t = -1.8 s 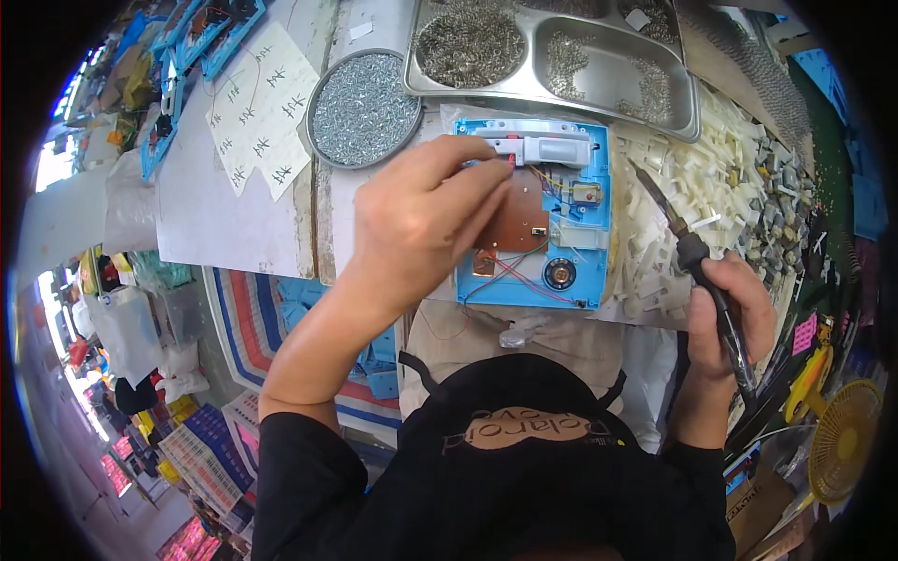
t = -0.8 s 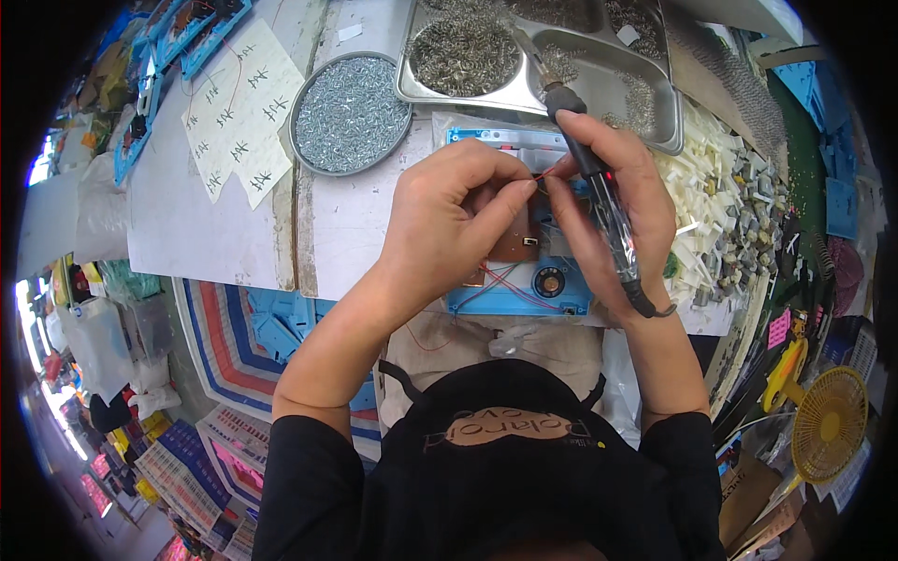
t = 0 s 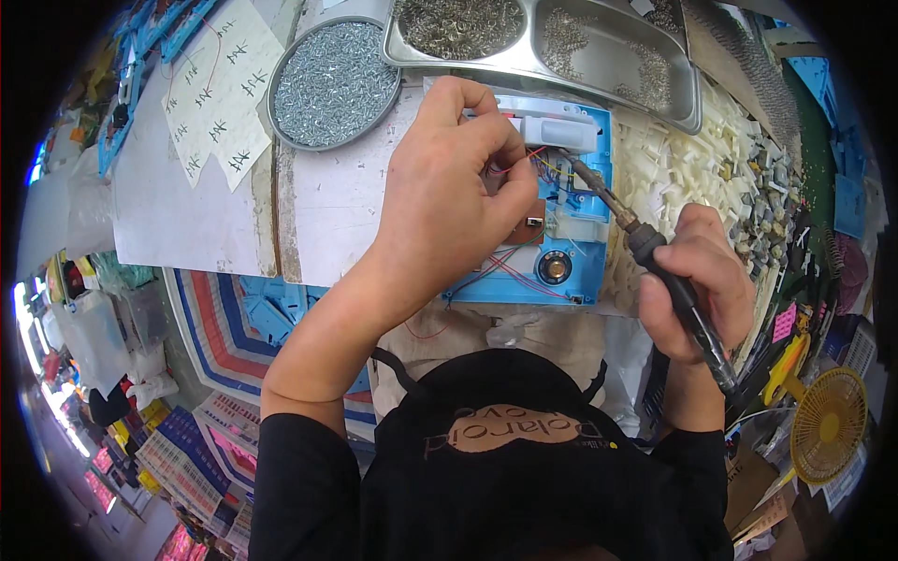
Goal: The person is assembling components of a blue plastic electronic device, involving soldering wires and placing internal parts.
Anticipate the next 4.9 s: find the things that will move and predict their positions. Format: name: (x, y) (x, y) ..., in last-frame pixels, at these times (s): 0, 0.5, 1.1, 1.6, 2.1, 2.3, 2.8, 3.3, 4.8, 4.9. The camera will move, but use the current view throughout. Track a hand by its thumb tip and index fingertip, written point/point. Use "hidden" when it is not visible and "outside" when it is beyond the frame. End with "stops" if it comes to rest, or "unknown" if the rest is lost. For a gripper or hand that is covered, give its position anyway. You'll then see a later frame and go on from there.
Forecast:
black soldering iron: (655, 259) (640, 248) (650, 249) (658, 246) (644, 233) (643, 232) (645, 236) (670, 249) (623, 177) (617, 182)
left hand: (513, 161)/(504, 158) (512, 164)/(506, 159) (512, 164)/(506, 159) (514, 162)/(506, 159) (518, 159)/(509, 157) (517, 159)/(508, 158) (519, 157)/(510, 155) (527, 162)/(512, 157) (562, 218)/(560, 202) (564, 219)/(560, 205)
right hand: (639, 273)/(663, 247) (622, 261)/(641, 239) (634, 262)/(646, 251) (647, 264)/(662, 240) (630, 244)/(641, 215) (629, 243)/(641, 215) (635, 250)/(646, 222) (655, 268)/(677, 243) (595, 209)/(617, 152) (593, 215)/(614, 164)

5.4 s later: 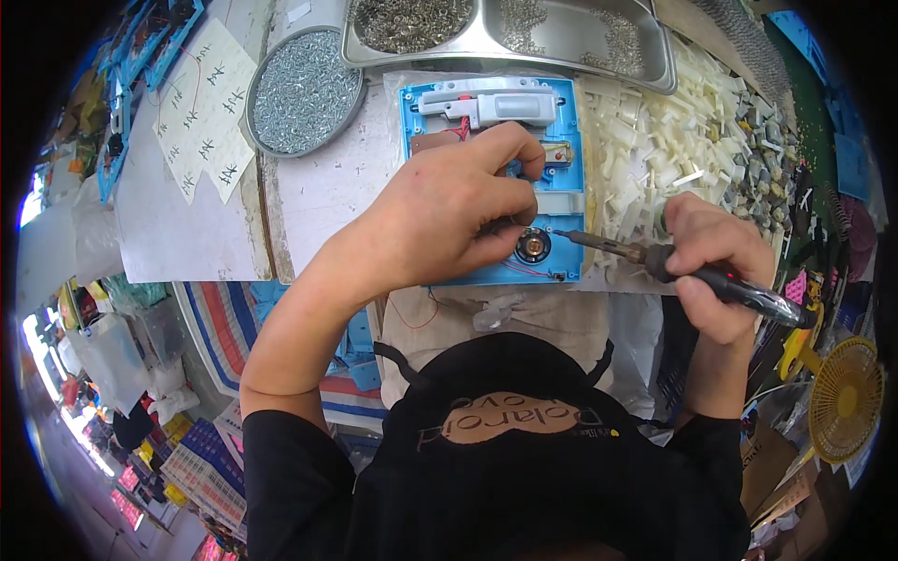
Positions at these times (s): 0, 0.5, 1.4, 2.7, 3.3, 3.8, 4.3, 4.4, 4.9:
black soldering iron: (673, 264) (656, 256) (665, 255) (655, 258) (834, 321) (846, 270) hidden hidden hidden
left hand: (504, 229)/(512, 217) (503, 228)/(517, 216) (506, 226)/(519, 216) (515, 232)/(520, 220) (494, 237)/(501, 221) (474, 231)/(506, 211) (496, 197)/(518, 175) (501, 186)/(528, 168) (523, 192)/(547, 161)
right hand: (679, 295)/(676, 261) (645, 278)/(640, 252) (660, 275)/(655, 248) (638, 271)/(636, 247) (841, 328)/(841, 325) (843, 260)/(840, 245) (569, 158)/(590, 146) (561, 162)/(594, 156) (573, 154)/(598, 152)

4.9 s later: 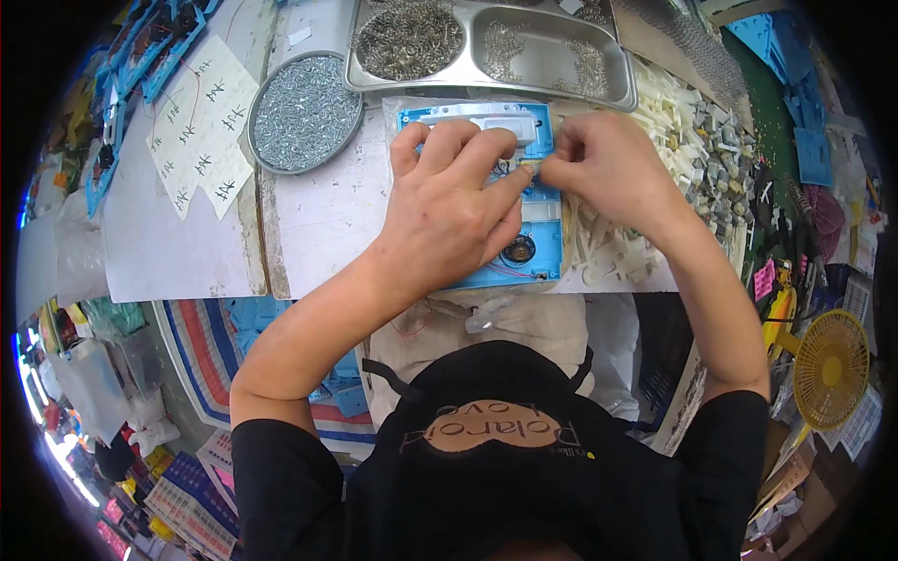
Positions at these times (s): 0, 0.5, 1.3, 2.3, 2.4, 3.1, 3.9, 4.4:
blue plastic back cover: hidden hidden hidden (743, 25) (744, 22) (832, 105) (409, 67) (349, 88)
left hand: (506, 204)/(526, 175) (505, 205)/(529, 178) (477, 264)/(506, 238) (453, 281)/(480, 253) (454, 278)/(481, 250) (426, 149)/(434, 99) (359, 88)/(362, 47) (300, 127)/(300, 85)
right hand: (548, 169)/(569, 166) (542, 169)/(564, 176) (523, 262)/(533, 248) (739, 52)/(737, 52) (738, 47)/(735, 44) (839, 147)/(833, 141) (587, 187)/(598, 145) (533, 164)/(551, 164)

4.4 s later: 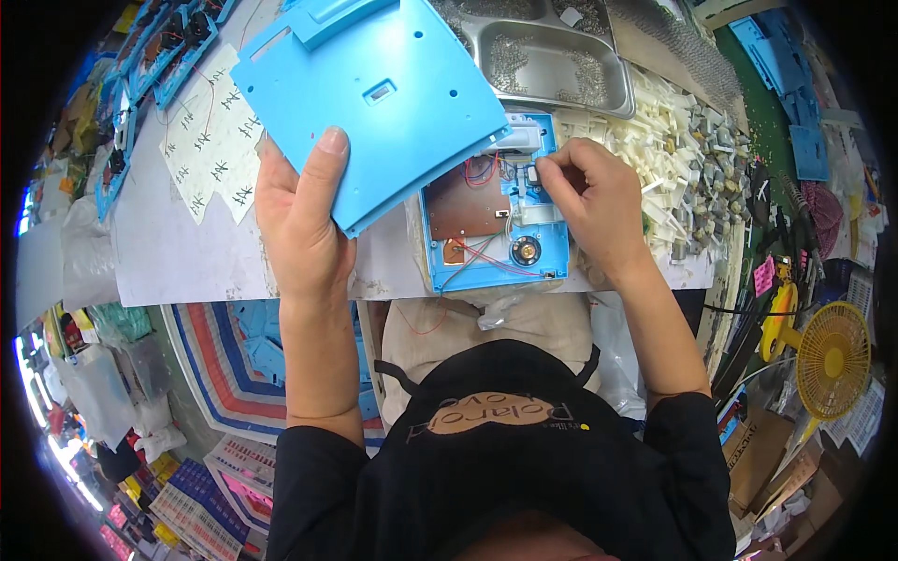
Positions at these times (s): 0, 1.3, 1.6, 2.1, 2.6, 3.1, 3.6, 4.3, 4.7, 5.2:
blue plastic back cover: (372, 98) (487, 199) stops
left hand: (328, 133)/(323, 93) (458, 238)/(403, 172) (456, 252)/(410, 175) (361, 172)/(350, 132) (310, 139)/(307, 138) (412, 147)/(402, 162) (435, 153)/(399, 168) (320, 127)/(313, 128) (330, 123)/(318, 127) (332, 128)/(321, 128)
right hand: (539, 169)/(556, 170) (550, 247)/(547, 188) (559, 248)/(542, 186) (568, 252)/(559, 194) (340, 117)/(343, 109) (399, 76)/(400, 69) (549, 115)/(546, 106) (610, 160)/(594, 152) (547, 204)/(528, 178) (574, 201)/(562, 164)

